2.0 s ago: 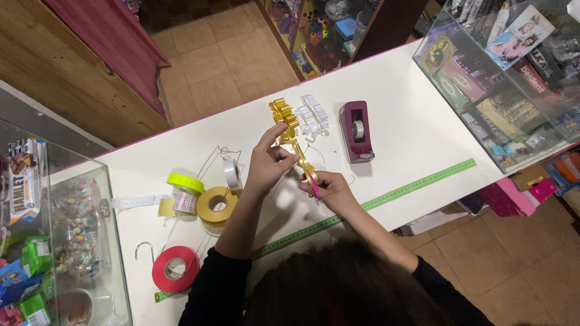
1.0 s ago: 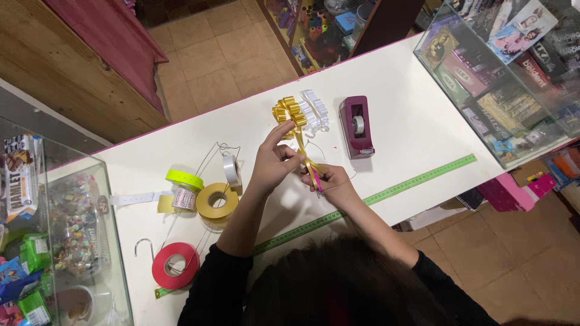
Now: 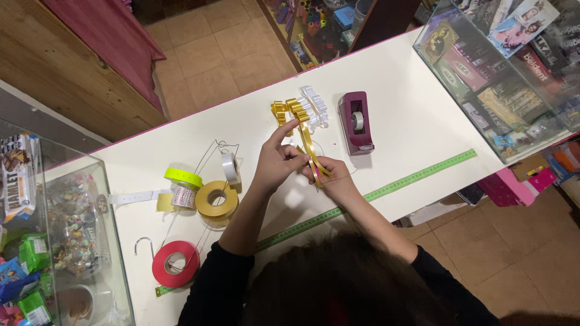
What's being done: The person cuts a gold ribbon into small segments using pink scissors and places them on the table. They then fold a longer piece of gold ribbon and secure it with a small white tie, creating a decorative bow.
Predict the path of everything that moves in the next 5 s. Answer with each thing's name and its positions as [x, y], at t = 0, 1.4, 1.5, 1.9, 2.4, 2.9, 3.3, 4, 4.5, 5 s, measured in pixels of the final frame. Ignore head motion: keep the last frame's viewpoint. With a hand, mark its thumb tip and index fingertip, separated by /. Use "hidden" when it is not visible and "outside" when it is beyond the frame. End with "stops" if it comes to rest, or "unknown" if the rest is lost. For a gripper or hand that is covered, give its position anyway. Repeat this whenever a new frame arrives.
pink and purple scissors: [313, 166] [323, 161] [323, 159] [310, 148] [307, 159] [312, 170] [310, 179] [313, 177] [323, 146] [323, 146]
looped gold ribbon bow with long tails: [299, 114] [267, 108] [274, 106] [294, 122] [294, 123] [311, 128] [330, 143] [309, 130] [290, 117] [304, 128]
left hand: [307, 159]/[297, 120] [280, 134]/[271, 117] [285, 139]/[281, 124] [308, 150]/[305, 140] [306, 151]/[302, 141] [308, 159]/[307, 154] [318, 173]/[317, 172] [309, 160]/[306, 154] [300, 145]/[307, 131] [313, 151]/[317, 135]
right hand: [301, 171]/[303, 170] [311, 185]/[327, 144] [312, 181]/[329, 143] [302, 173]/[316, 140] [313, 159]/[303, 142] [319, 149]/[308, 162] [315, 162]/[318, 170] [312, 165]/[310, 160] [317, 149]/[326, 140] [313, 149]/[324, 143]

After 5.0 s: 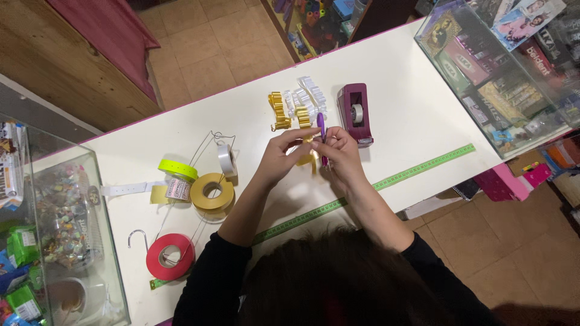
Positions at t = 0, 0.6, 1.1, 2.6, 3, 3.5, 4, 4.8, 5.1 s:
pink and purple scissors: [324, 139] [331, 133] [327, 135] [317, 145] [317, 144] [327, 134] [319, 136] [312, 151] [313, 170]
looped gold ribbon bow with long tails: [304, 120] [311, 127] [299, 116] [299, 127] [293, 126] [294, 134] [302, 137] [284, 128] [279, 124]
left hand: [313, 145]/[318, 128] [299, 129]/[313, 151] [293, 132]/[307, 137] [302, 137]/[303, 136] [299, 133]/[295, 135] [298, 135]/[289, 142] [305, 139]/[301, 143] [290, 138]/[287, 138] [277, 131]/[273, 132]
right hand: [312, 142]/[324, 136] [316, 142]/[331, 135] [312, 148]/[327, 139] [305, 157]/[316, 147] [306, 155]/[317, 146] [315, 141]/[324, 139] [304, 143]/[317, 143] [296, 162]/[307, 158] [298, 181]/[309, 177]

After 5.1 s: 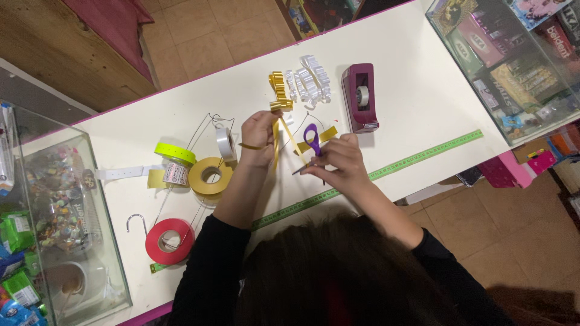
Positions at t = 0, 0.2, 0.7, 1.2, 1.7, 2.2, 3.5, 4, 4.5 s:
pink and purple scissors: [317, 157] [320, 180] [326, 125] [322, 123] [321, 123] [320, 145] [328, 134] [327, 129] [328, 139]
looped gold ribbon bow with long tails: [281, 107] [247, 104] [287, 111] [299, 119] [300, 118] [292, 118] [293, 118] [304, 126] [301, 122]
white ribbon roll: [224, 144] [218, 143] [216, 155] stops
left hand: [279, 115]/[275, 115] [251, 102]/[246, 107] [288, 114]/[289, 118] [304, 119]/[294, 127] [301, 124]/[298, 124] [291, 123]/[289, 123] [294, 123]/[290, 129] [303, 131]/[296, 134] [301, 129]/[299, 130]
right hand: [301, 168]/[313, 164] [306, 197]/[318, 190] [309, 133]/[320, 131] [306, 130]/[316, 132] [305, 134]/[316, 133] [305, 158]/[315, 155] [311, 140]/[322, 140] [307, 139]/[323, 147] [311, 151]/[321, 152]

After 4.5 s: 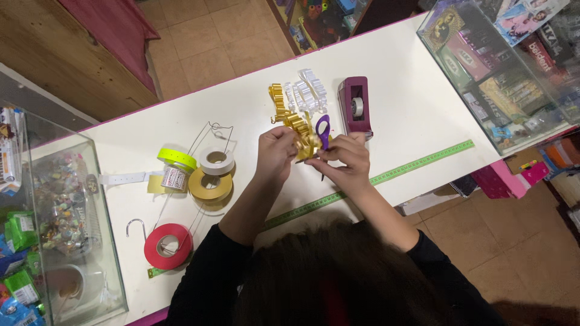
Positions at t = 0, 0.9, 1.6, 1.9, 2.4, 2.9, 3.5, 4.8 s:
pink and purple scissors: [324, 146] [332, 180] [325, 177] stops
looped gold ribbon bow with long tails: [299, 129] [268, 115] [313, 136] [318, 139] [322, 125] [295, 108] [265, 110] [276, 102]
left hand: [299, 137]/[297, 138] [267, 122]/[263, 126] [308, 144]/[311, 141] [318, 149]/[317, 147] [330, 165]/[333, 175] [304, 204]/[313, 199] [312, 188]/[317, 184] [280, 150]/[294, 152]
right hand: [308, 156]/[318, 157] [320, 195]/[332, 191] [325, 139]/[320, 133] [321, 140]/[319, 138] [326, 124]/[324, 124] [297, 110]/[295, 107] [262, 104]/[261, 100] [263, 174]/[274, 186]

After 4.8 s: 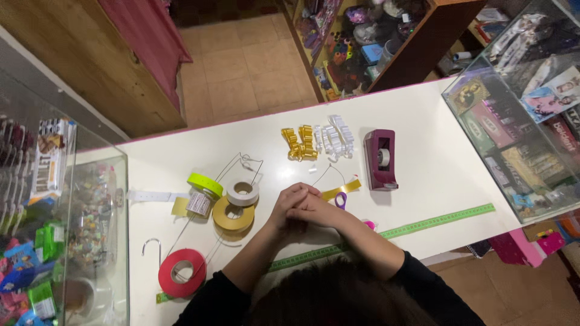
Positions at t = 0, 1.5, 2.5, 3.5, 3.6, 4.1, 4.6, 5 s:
pink and purple scissors: [347, 214] [347, 214] [347, 214] [347, 214] [343, 220] [345, 213] [328, 211] [319, 214]
short gold ribbon strip: [341, 189] [341, 189] [313, 194] [305, 181] [306, 181] [302, 176] [293, 174] [296, 175]
left hand: [306, 188]/[318, 191] [303, 185]/[306, 189] [304, 188]/[293, 182] [307, 196]/[301, 172] [307, 196]/[300, 172] [306, 193]/[295, 172] [294, 183]/[283, 167] [297, 183]/[286, 168]
right hand: [286, 209]/[295, 222] [318, 203]/[315, 198] [307, 174]/[311, 166] [351, 219]/[333, 210] [355, 230]/[335, 212] [362, 221]/[350, 206] [326, 221]/[321, 219] [315, 223]/[309, 216]

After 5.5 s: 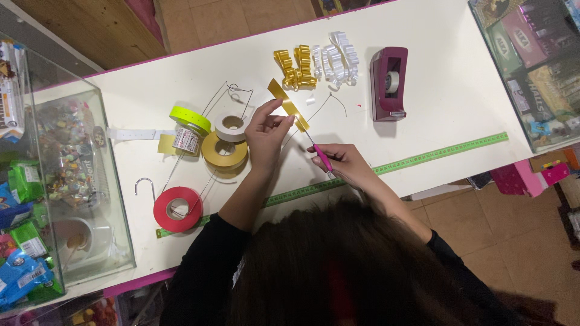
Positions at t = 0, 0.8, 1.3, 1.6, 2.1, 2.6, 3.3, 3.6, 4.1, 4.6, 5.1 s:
pink and purple scissors: [317, 149] [318, 150] [317, 147] [318, 148] [319, 147] [322, 146] [323, 145] [325, 141] [324, 140] [326, 138] [327, 136]
short gold ribbon strip: [288, 105] [288, 104] [300, 112] [302, 113] [302, 113] [309, 116] [311, 118] [318, 122] [318, 123] [319, 122] [322, 123]
left hand: [293, 116]/[279, 99] [293, 117]/[280, 99] [302, 124]/[290, 104] [305, 125]/[293, 106] [306, 126]/[290, 100] [313, 134]/[298, 103] [315, 136]/[299, 102] [319, 142]/[308, 104] [319, 144]/[307, 104] [319, 143]/[305, 106] [320, 144]/[315, 115]
right hand: [313, 159]/[308, 151] [314, 159]/[309, 148] [312, 156]/[307, 148] [311, 153]/[307, 147] [312, 152]/[308, 146] [314, 152]/[314, 154] [313, 148]/[318, 156] [315, 145]/[323, 156] [312, 145]/[322, 157] [315, 142]/[325, 155] [318, 140]/[328, 153]

